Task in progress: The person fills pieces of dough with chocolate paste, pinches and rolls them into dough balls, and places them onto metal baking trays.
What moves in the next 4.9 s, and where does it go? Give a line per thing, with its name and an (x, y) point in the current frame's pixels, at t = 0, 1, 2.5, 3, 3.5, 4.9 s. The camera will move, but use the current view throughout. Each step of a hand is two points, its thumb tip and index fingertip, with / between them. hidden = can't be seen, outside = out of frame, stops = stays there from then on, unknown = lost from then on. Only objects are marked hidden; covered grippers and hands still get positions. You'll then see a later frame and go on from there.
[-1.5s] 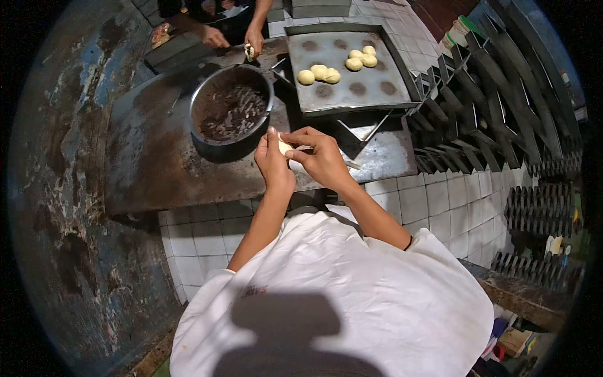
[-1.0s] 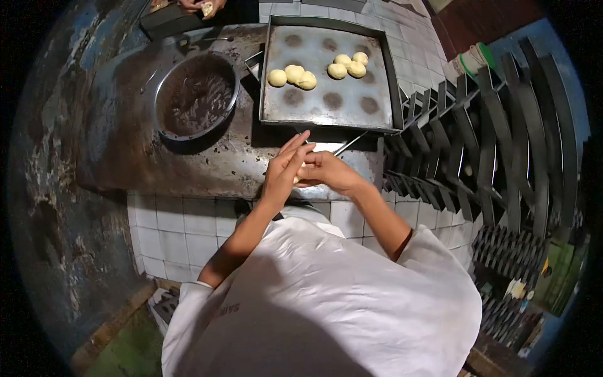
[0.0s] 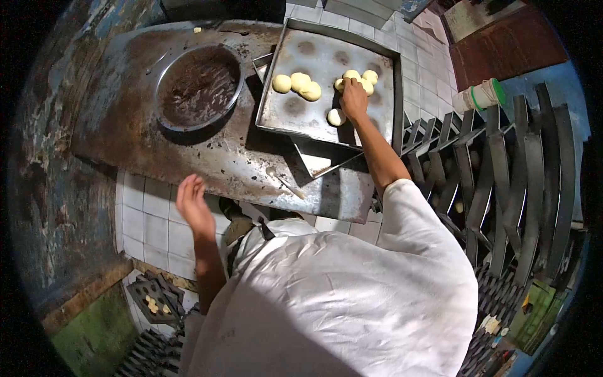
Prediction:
pale dough ball: (341, 85) (219, 161) (195, 131) (259, 167) (247, 176) (125, 202)
metal spoon: (287, 185) (278, 178) (217, 140) (286, 183) hidden (301, 192)
left hand: (190, 181)/(192, 175) (200, 151)/(217, 146) (175, 123)/(189, 118) (223, 147)/(258, 148) (241, 192)/(242, 162) (106, 190)/(115, 184)
right hand: (345, 91)/(346, 84) (277, 185)/(284, 178) (213, 146)/(219, 146) (289, 182)/(293, 177) (251, 193)/(250, 156) (122, 200)/(126, 192)

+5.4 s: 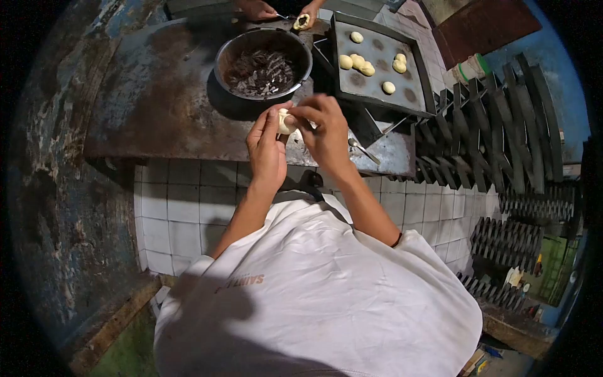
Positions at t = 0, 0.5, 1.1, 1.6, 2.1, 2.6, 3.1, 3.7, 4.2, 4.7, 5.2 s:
pale dough ball: (285, 122) (343, 116) (416, 110) (413, 92) stops
pale dough ball: (399, 66) (399, 66) (399, 66) (399, 66) (397, 65) (406, 79) (341, 91) (226, 92) (202, 109) (244, 88) (354, 98)
metal spoon: (365, 152) (365, 152) (365, 152) (365, 152) (365, 152) (365, 152) (365, 152) (272, 70) (247, 83) (270, 73) (378, 129)
left hand: (273, 111)/(285, 106) (339, 94)/(346, 101) (412, 102)/(411, 105) (313, 131)/(313, 129) (312, 133)/(311, 131) (407, 77)/(406, 78) (327, 88)/(332, 82) (217, 92)/(219, 90) (191, 111)/(196, 108) (229, 84)/(234, 80) (340, 90)/(348, 86)
right hand: (297, 123)/(296, 105) (355, 116)/(355, 105) (423, 113)/(417, 106) (413, 71)/(415, 69) (401, 73)/(401, 63) (425, 78)/(413, 77) (352, 135)/(354, 128) (279, 75)/(277, 71) (247, 86)/(249, 79) (275, 70)/(279, 72) (380, 130)/(380, 131)

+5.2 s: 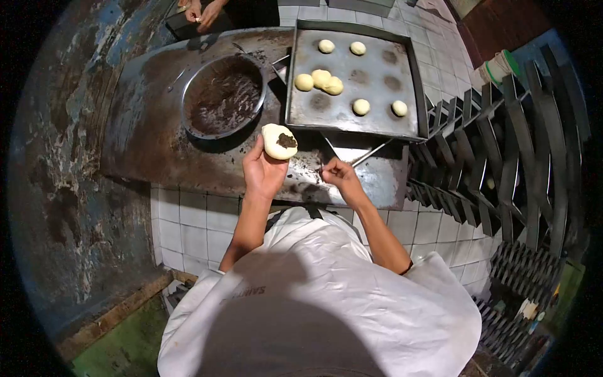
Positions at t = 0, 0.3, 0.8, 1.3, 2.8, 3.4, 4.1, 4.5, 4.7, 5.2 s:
pale dough ball: (279, 141) (303, 152) (293, 167) (250, 160) (167, 161) (162, 171) (200, 172) (263, 163) (319, 123) (396, 76)
metal spoon: (320, 172) (323, 175) hidden hidden (332, 176) stops
left hand: (256, 137)/(270, 128) (282, 144)/(295, 135) (256, 151)/(288, 144) (254, 180)/(249, 153) (155, 158)/(159, 146) (147, 166)/(154, 156) (190, 154)/(198, 152) (256, 138)/(271, 149) (320, 149)/(327, 162) (243, 171)/(245, 166)
right hand: (321, 173)/(323, 173) (332, 172)/(334, 176) (316, 160)/(313, 157) (258, 172)/(247, 148) (169, 154)/(173, 139) (168, 170)/(171, 160) (195, 165)/(201, 154) (268, 153)/(275, 145) (307, 171)/(303, 161) (389, 87)/(397, 76)

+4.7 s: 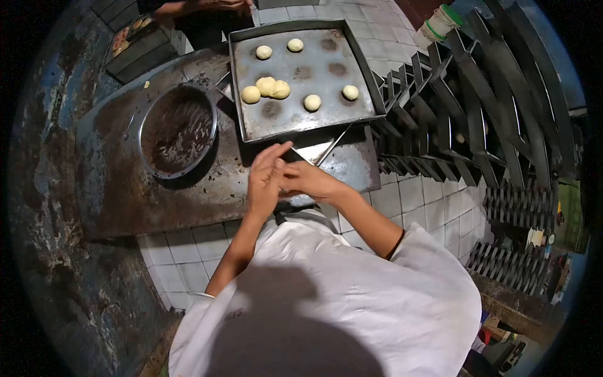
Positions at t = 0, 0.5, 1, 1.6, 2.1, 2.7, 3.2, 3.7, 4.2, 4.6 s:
pale dough ball: (274, 134) (339, 62) stops
pale dough ball: (267, 86) (267, 86) (267, 86) (284, 95) (281, 101) (230, 154) (240, 155) (256, 173) (225, 192) (173, 204)
pale dough ball: (280, 90) (280, 90) (280, 90) (297, 101) (310, 113) (303, 86) (292, 79) stops
metal spoon: (303, 177) (303, 177) (303, 177) (303, 177) (303, 177) (303, 177) (303, 177) (303, 177) (292, 170) (182, 150)
left hand: (281, 162)/(293, 171) (216, 201)/(217, 196) (205, 225)/(208, 222) (229, 183)/(232, 179) (281, 112)/(285, 96) (219, 156)/(216, 146) (231, 152)/(232, 150) (255, 171)/(255, 167) (203, 192)/(215, 180) (157, 206)/(163, 198)
right hand: (276, 184)/(270, 174) (334, 74)/(340, 62) (328, 58)/(343, 46) (304, 93)/(302, 100) (324, 99)/(317, 105) (306, 75)/(301, 85) (245, 136)/(239, 150) (256, 156)/(261, 160) (301, 179)/(303, 173) (194, 158)/(195, 152)

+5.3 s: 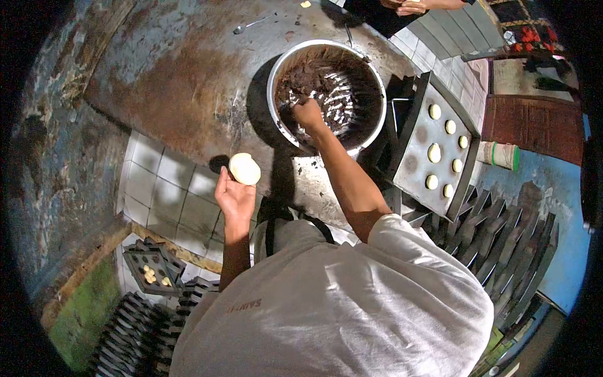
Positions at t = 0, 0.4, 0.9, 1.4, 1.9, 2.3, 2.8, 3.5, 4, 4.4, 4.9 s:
pale dough ball: (245, 169) (264, 156) (357, 188) (382, 213) (385, 205) (375, 191) (362, 193) (347, 192) (343, 198) (342, 196) (362, 203)
metal spoon: (293, 104) (311, 109) (374, 209) hidden hidden hidden hidden (379, 223) stops
left hand: (223, 168)/(232, 158) (250, 157)/(260, 146) (369, 196)/(383, 192) (404, 229)/(416, 225) (403, 245)/(408, 223) (400, 235)/(402, 219) (386, 240)/(394, 223) (358, 225)/(366, 217) (349, 235)/(363, 227) (357, 231)/(367, 227) (392, 213)/(385, 221)
right hand: (297, 105)/(298, 105) (323, 118)/(328, 123) (382, 225)/(385, 225) (413, 233)/(406, 223) (413, 247)/(427, 234) (405, 252)/(414, 243) (394, 246)/(398, 237) (364, 260)/(373, 249) (363, 250)/(371, 240) (362, 243)/(371, 236) (386, 252)/(394, 242)

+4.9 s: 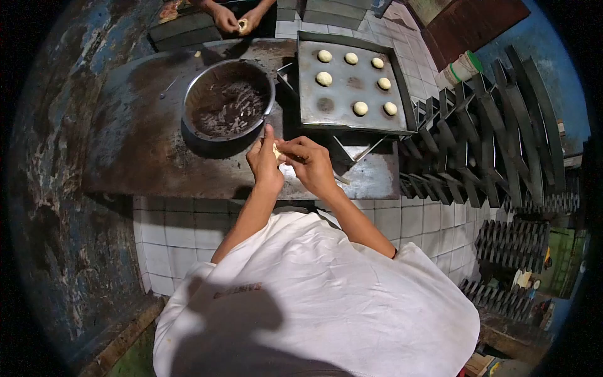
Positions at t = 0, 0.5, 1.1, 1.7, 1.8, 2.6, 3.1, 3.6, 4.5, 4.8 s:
pale dough ball: (278, 152) (330, 162) (326, 104) (326, 104) (326, 104) (326, 104) (326, 104) hidden hidden hidden
pale dough ball: hidden hidden hidden hidden hidden hidden hidden (370, 128) (279, 159) (224, 173)
metal spoon: (340, 178) (340, 178) (340, 178) (340, 178) (340, 178) (340, 178) (340, 178) (340, 178) (322, 166) (266, 122)
left hand: (267, 127)/(275, 140) (341, 144)/(343, 141) (241, 230)/(240, 226) (261, 196)/(261, 193) (267, 188)/(267, 185) (266, 193)/(266, 192) (273, 190)/(273, 187) (327, 149)/(325, 146) (259, 149)/(273, 148) (210, 164)/(216, 164)
right hand: (281, 160)/(280, 146) (335, 164)/(325, 160) (314, 89)/(312, 81) (361, 128)/(360, 127) (357, 145)/(357, 140) (332, 130)/(333, 128) (341, 127)/(343, 123) (375, 121)/(373, 120) (330, 177)/(332, 168) (278, 131)/(282, 127)

